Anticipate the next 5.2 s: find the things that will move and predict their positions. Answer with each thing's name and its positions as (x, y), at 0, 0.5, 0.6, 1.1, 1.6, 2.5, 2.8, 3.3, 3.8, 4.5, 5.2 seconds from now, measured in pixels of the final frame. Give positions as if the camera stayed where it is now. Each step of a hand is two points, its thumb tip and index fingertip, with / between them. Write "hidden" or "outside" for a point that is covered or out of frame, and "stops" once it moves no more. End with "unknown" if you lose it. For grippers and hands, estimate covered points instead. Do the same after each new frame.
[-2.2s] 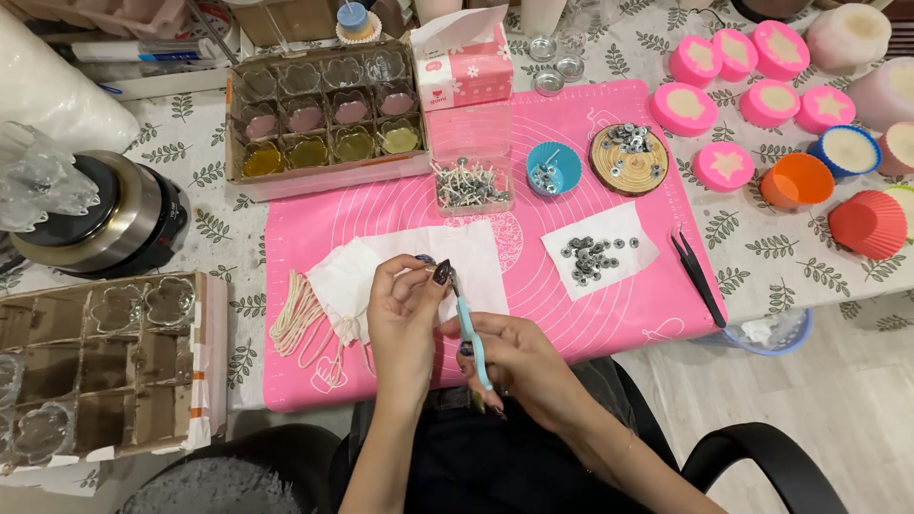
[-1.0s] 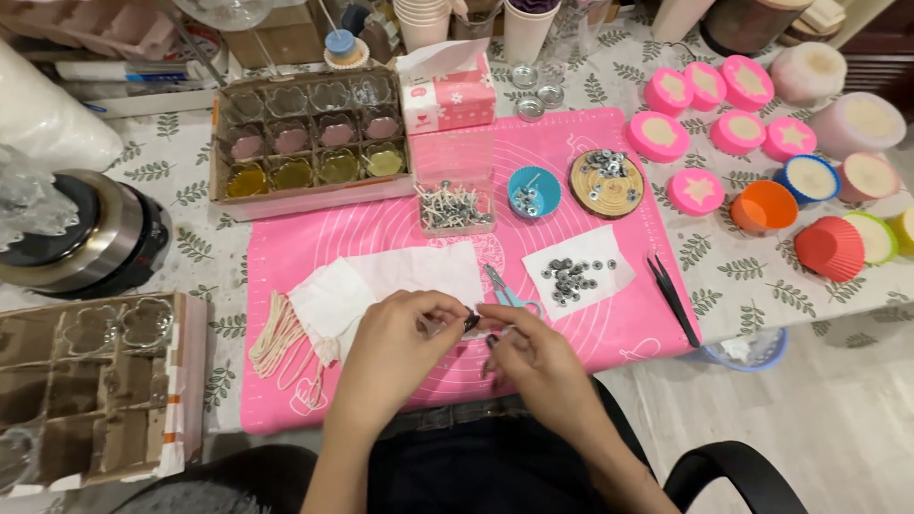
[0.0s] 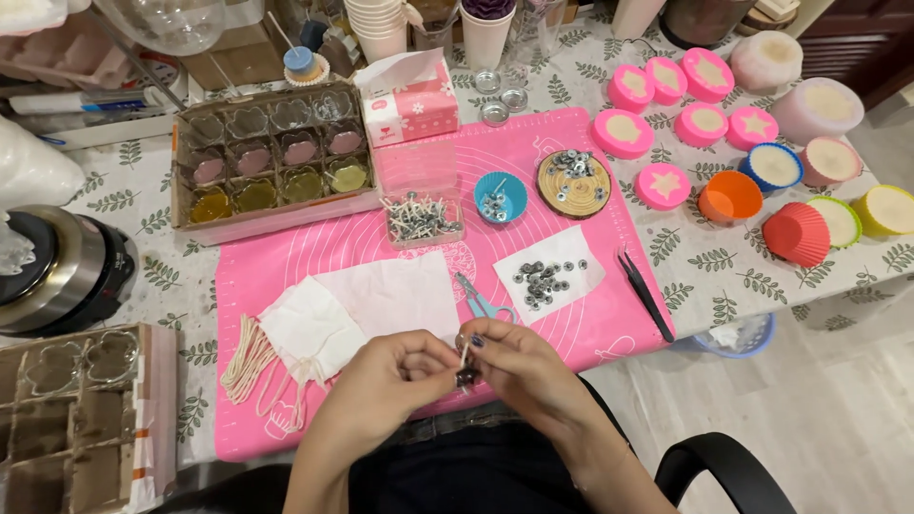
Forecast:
long white wick string: (257, 366) (269, 348) (267, 347) (268, 352) (256, 343) (235, 396) (273, 373) (312, 344) (289, 360) (244, 376) (227, 386)
small metal wick tab: hidden hidden hidden hidden hidden hidden hidden hidden (523, 250) (475, 280) (333, 295)
left hand: (452, 378)/(457, 371) (404, 350)/(397, 327) (430, 393)/(428, 354) (410, 415)/(401, 403) (293, 380)/(275, 358) (370, 329)/(349, 269) (553, 200)/(564, 158) (570, 177)/(586, 147) (508, 253)/(517, 225) (466, 275)/(457, 247) (324, 295)/(305, 261)
right hand: (476, 341)/(462, 334) (514, 337)/(499, 334) (509, 338)/(486, 332) (607, 295)/(606, 253) (639, 297)/(627, 288) (579, 306)/(569, 304) (636, 301)/(629, 297) (641, 288)/(631, 283) (565, 276)/(557, 264) (490, 287)/(493, 273) (549, 214)/(597, 137)

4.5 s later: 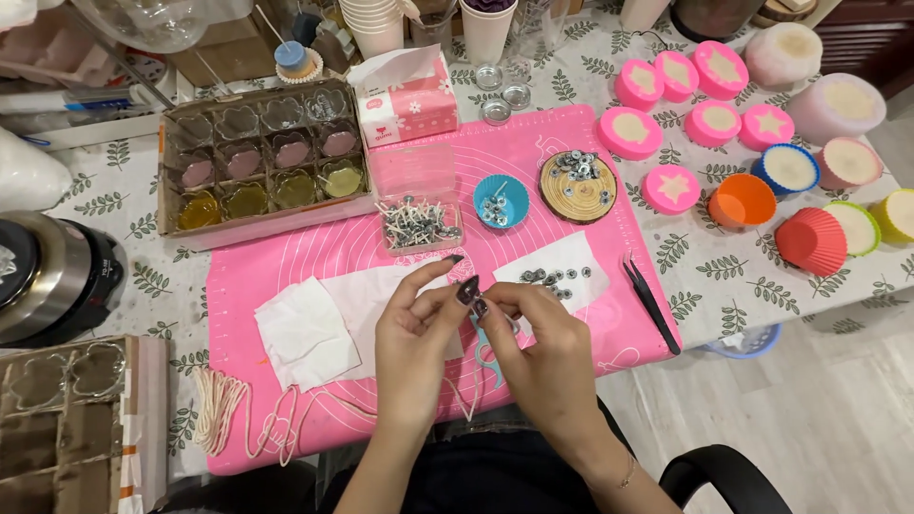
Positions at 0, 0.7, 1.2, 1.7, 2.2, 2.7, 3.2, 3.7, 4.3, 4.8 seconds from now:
light blue scissors: (487, 357) (487, 357) (487, 357) (487, 357) (487, 357) (487, 357) (481, 330) (485, 320) (431, 399) (437, 397)
round wood slice holding metal tabs: (577, 186) (575, 181) (565, 211) (405, 341) (413, 343) stops
long white wick string: (226, 411) (211, 415) (227, 412) (267, 454) (205, 435) (212, 432) (213, 429) (209, 432) (218, 424) (218, 424)
small metal wick tab: (473, 300) (322, 319) outside (242, 417) (401, 383) (422, 371) (395, 359) (381, 345) (385, 339) (392, 329)
left hand: (464, 296)/(454, 264) (313, 320)/(294, 282) outside/(26, 464) (234, 423)/(215, 381) (390, 385)/(367, 357) (417, 376)/(396, 338) (397, 369)/(386, 337) (382, 352)/(362, 337) (389, 348)/(365, 338) (396, 336)/(373, 329)
right hand: (489, 310)/(491, 295) (552, 224)/(602, 144) (538, 259)/(597, 154) (397, 389)/(416, 299) (423, 391)/(411, 391) (442, 377)/(436, 369) (485, 357)/(491, 317) (490, 349)/(502, 311) (448, 409)/(414, 408) (443, 401)/(417, 390)

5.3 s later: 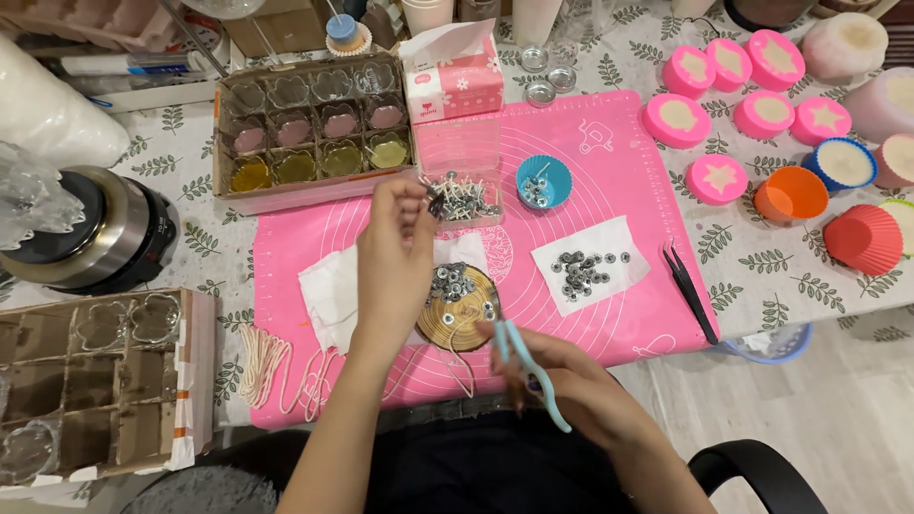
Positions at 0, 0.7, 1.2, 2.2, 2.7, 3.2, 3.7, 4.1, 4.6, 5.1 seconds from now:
light blue scissors: (524, 364) (530, 294) (499, 277) (499, 277) (499, 277) (499, 277) (499, 277) (499, 277) (508, 290) (496, 293)
small metal wick tab: hidden hidden hidden (435, 277) (454, 290) (459, 293) (442, 289) (444, 293) (431, 295) (417, 292)
left hand: (429, 215)/(420, 194) (432, 197)/(422, 158) (420, 296)/(413, 264) (425, 284)/(433, 266) (446, 297)/(448, 283) (445, 303)/(445, 284) (435, 297)/(433, 281) (436, 300)/(417, 267) (434, 304)/(414, 270) (422, 301)/(404, 280)
right hand: (525, 377)/(485, 331) (531, 328)/(546, 295) (482, 327)/(479, 308) (482, 308)/(471, 293) (470, 311)/(470, 303) (472, 305)/(470, 301) (469, 309)/(461, 299) (474, 313)/(464, 283) (524, 308)/(532, 280) (501, 314)/(514, 290)

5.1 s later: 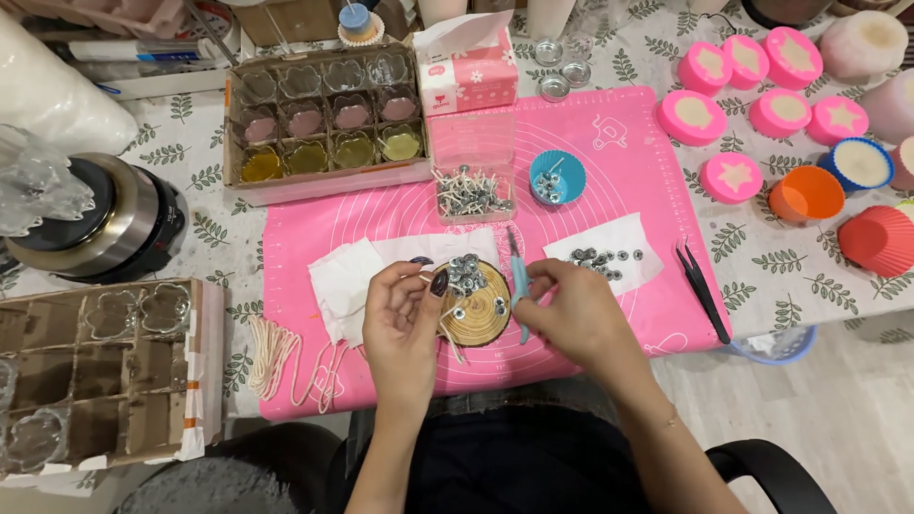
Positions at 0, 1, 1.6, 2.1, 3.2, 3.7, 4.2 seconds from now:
light blue scissors: (518, 283) (509, 337) (543, 332) (538, 276) stops
small metal wick tab: (434, 281) (455, 276) (445, 177) hidden hidden hidden hidden
left hand: (439, 290)/(421, 269) (459, 286)/(433, 273) (434, 195)/(436, 166) (495, 330)/(491, 291) (445, 326)/(437, 289) (470, 324)/(462, 293) (467, 335)/(451, 290)
right hand: (518, 305)/(531, 281) (502, 349)/(468, 338) (531, 360)/(520, 303) (542, 306)/(542, 274) (482, 312)/(478, 300) (535, 305)/(522, 297) (534, 311)/(517, 304)

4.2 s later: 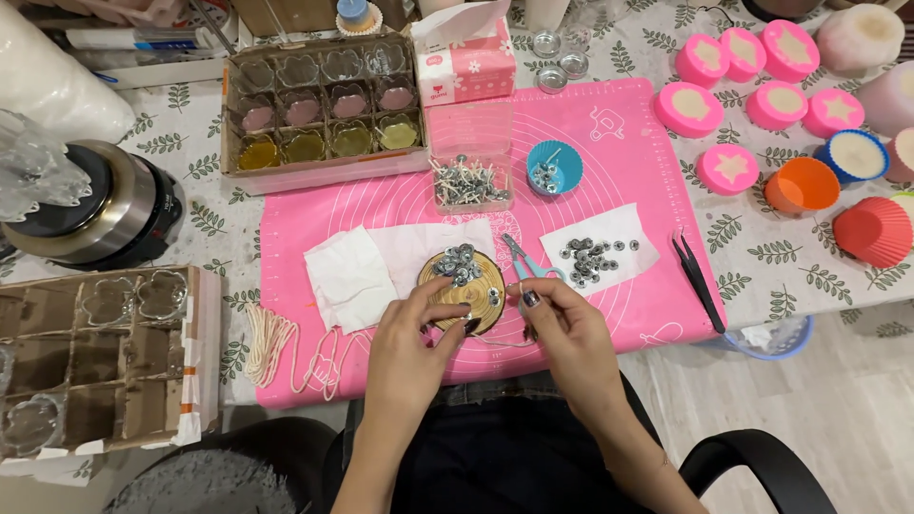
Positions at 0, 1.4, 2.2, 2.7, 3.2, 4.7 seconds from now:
light blue scissors: (524, 266) (524, 266) (524, 266) (530, 276) (526, 266) (492, 328)
small metal wick tab: hidden (462, 284) (478, 281) (435, 275) (418, 263) (442, 261)
left hand: (462, 325)/(447, 280) (449, 299)/(458, 274) (468, 288)/(447, 256) (438, 284)/(429, 269) (422, 271)/(418, 263) (440, 269)/(433, 265)
right hand: (528, 300)/(512, 294) (488, 295)/(492, 287) (490, 291)/(505, 254) (534, 301)/(544, 257) (531, 287)/(544, 246) (495, 337)/(470, 314)

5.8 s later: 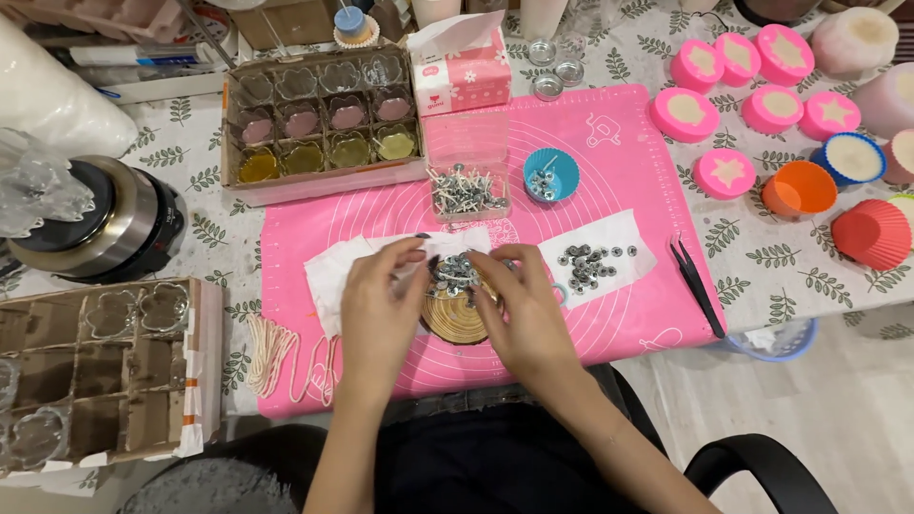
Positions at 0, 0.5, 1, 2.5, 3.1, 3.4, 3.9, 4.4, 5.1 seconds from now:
left hand: (425, 269)/(419, 242) (444, 223)/(420, 212) (435, 191)/(422, 145) (457, 334)/(451, 287) (480, 294)/(474, 254) (568, 251)/(573, 217) (475, 325)/(476, 286) (442, 312)/(425, 269) (459, 302)/(453, 266)
right hand: (477, 294)/(473, 259) (511, 301)/(498, 280) (503, 304)/(489, 271) (510, 318)/(496, 309) (544, 318)/(531, 308) (555, 340)/(543, 329) (538, 327)/(528, 314) (531, 323)/(517, 312) (525, 326)/(512, 313)

